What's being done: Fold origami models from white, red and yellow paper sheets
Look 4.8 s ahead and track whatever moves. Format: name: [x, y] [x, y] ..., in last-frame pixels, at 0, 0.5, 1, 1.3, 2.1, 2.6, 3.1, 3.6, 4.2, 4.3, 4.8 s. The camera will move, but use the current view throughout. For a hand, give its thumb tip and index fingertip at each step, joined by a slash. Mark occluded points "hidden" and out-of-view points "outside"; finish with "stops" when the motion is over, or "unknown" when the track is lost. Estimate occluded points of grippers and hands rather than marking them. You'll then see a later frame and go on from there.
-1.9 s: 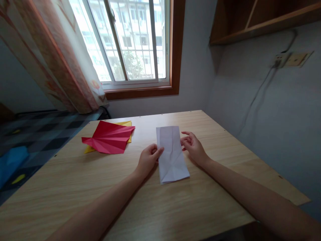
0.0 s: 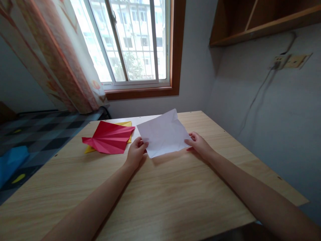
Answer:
white origami paper: [165, 135] [169, 144] [170, 140] [171, 139] [165, 132] [166, 132] [166, 137] [165, 139] stops
left hand: [151, 142]/[148, 139] [153, 144]/[152, 141] [148, 143]/[148, 136] [153, 146]/[148, 135] [154, 143]/[153, 143] [153, 142]/[152, 142] [156, 145]/[153, 146] [160, 148]/[152, 142] [165, 151]/[165, 150] [165, 152]/[165, 150] [161, 150]/[159, 149]
right hand: [184, 141]/[186, 137] [184, 139]/[185, 140] [185, 138]/[184, 137] [186, 138]/[186, 138] [191, 140]/[184, 137] [184, 140]/[183, 140] [180, 146]/[180, 148] [179, 147]/[177, 146] [181, 150]/[175, 149] [181, 150]/[175, 149] [180, 149]/[181, 144]

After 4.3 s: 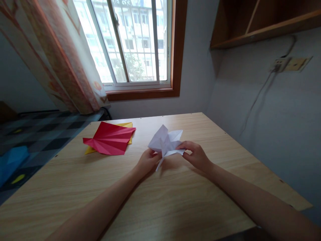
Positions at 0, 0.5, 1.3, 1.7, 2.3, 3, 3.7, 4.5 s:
white origami paper: [165, 143] [164, 141] [168, 149] [168, 150] [169, 155] [173, 148] [171, 155] [171, 161]
left hand: [166, 154]/[166, 152] [162, 152]/[160, 150] [166, 158]/[166, 161] [164, 161]/[167, 162] [168, 163]/[170, 160] [171, 172]/[175, 161] [167, 151]/[168, 155] [169, 154]/[167, 158]
right hand: [182, 152]/[176, 151] [181, 151]/[182, 146] [174, 155]/[170, 153] [176, 151]/[177, 157] [174, 155]/[173, 153] [178, 146]/[178, 145] [173, 158]/[172, 155] [175, 151]/[173, 155]

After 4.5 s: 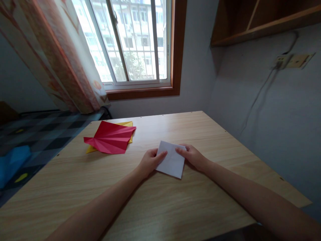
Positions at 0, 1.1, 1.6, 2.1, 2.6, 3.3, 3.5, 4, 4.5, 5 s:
white origami paper: [171, 159] [171, 160] [170, 158] [168, 154] [170, 154] [170, 152] [172, 150] [173, 146] [173, 146] [168, 142]
left hand: [169, 152]/[168, 157] [172, 159]/[171, 158] [171, 157]/[170, 157] [169, 151]/[168, 152] [164, 146]/[167, 149] [161, 143]/[166, 149] [164, 146]/[168, 155] [169, 150]/[169, 159] [171, 155]/[168, 162] [169, 151]/[168, 157]
right hand: [175, 150]/[173, 154] [175, 151]/[174, 156] [174, 151]/[174, 157] [174, 154]/[171, 157] [174, 151]/[173, 154] [175, 149]/[175, 154] [177, 146]/[177, 151] [178, 143]/[179, 149] [179, 143]/[178, 147] [174, 151]/[178, 157]

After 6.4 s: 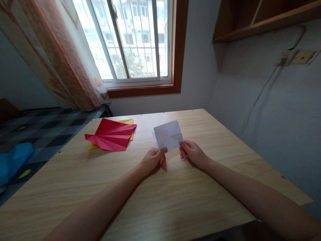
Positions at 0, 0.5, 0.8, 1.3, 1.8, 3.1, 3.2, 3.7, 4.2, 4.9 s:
white origami paper: [169, 137] [168, 138] [166, 142] [168, 144] [168, 145] [168, 143] [169, 143] [168, 143] [168, 143] [170, 147]
left hand: [169, 147]/[161, 165] [167, 146]/[170, 151] [161, 140]/[164, 141] [168, 150]/[169, 145] [167, 149]/[169, 145] [157, 140]/[166, 141] [155, 136]/[168, 141] [167, 147]/[167, 140] [168, 149]/[168, 144] [170, 148]/[171, 145]
right hand: [179, 141]/[181, 151] [179, 142]/[182, 152] [177, 145]/[182, 155] [180, 145]/[179, 132] [181, 146]/[177, 132] [184, 148]/[172, 149] [184, 148]/[172, 149] [181, 150]/[172, 153] [178, 149]/[179, 148] [173, 150]/[172, 149]

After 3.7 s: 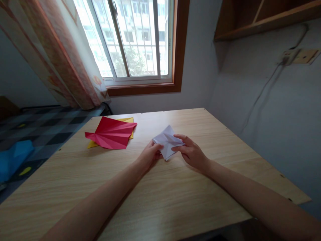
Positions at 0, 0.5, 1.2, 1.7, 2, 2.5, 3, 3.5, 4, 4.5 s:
left hand: [167, 145]/[167, 139] [168, 148]/[167, 143] [170, 147]/[170, 144] [166, 141]/[169, 146] [163, 140]/[165, 145] [155, 138]/[163, 139] [154, 138]/[162, 139] [154, 138]/[162, 139] [163, 139]/[166, 140] [168, 145]/[167, 141]
right hand: [181, 149]/[172, 152] [178, 147]/[179, 147] [173, 149]/[172, 148] [175, 146]/[173, 147] [176, 145]/[175, 146] [179, 140]/[180, 146] [180, 139]/[182, 147] [180, 138]/[183, 145] [181, 138]/[183, 145] [178, 145]/[177, 133]

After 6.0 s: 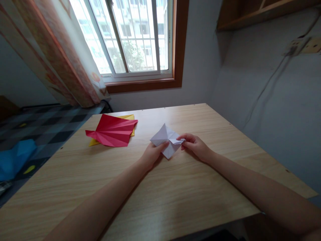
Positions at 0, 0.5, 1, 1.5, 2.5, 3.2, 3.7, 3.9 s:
right hand: [181, 144]/[177, 140] [183, 145]/[174, 144] [184, 146]/[175, 145] [184, 145]/[176, 144] [178, 145]/[180, 151] [178, 145]/[178, 151] [177, 144]/[179, 151] [178, 144]/[182, 152]

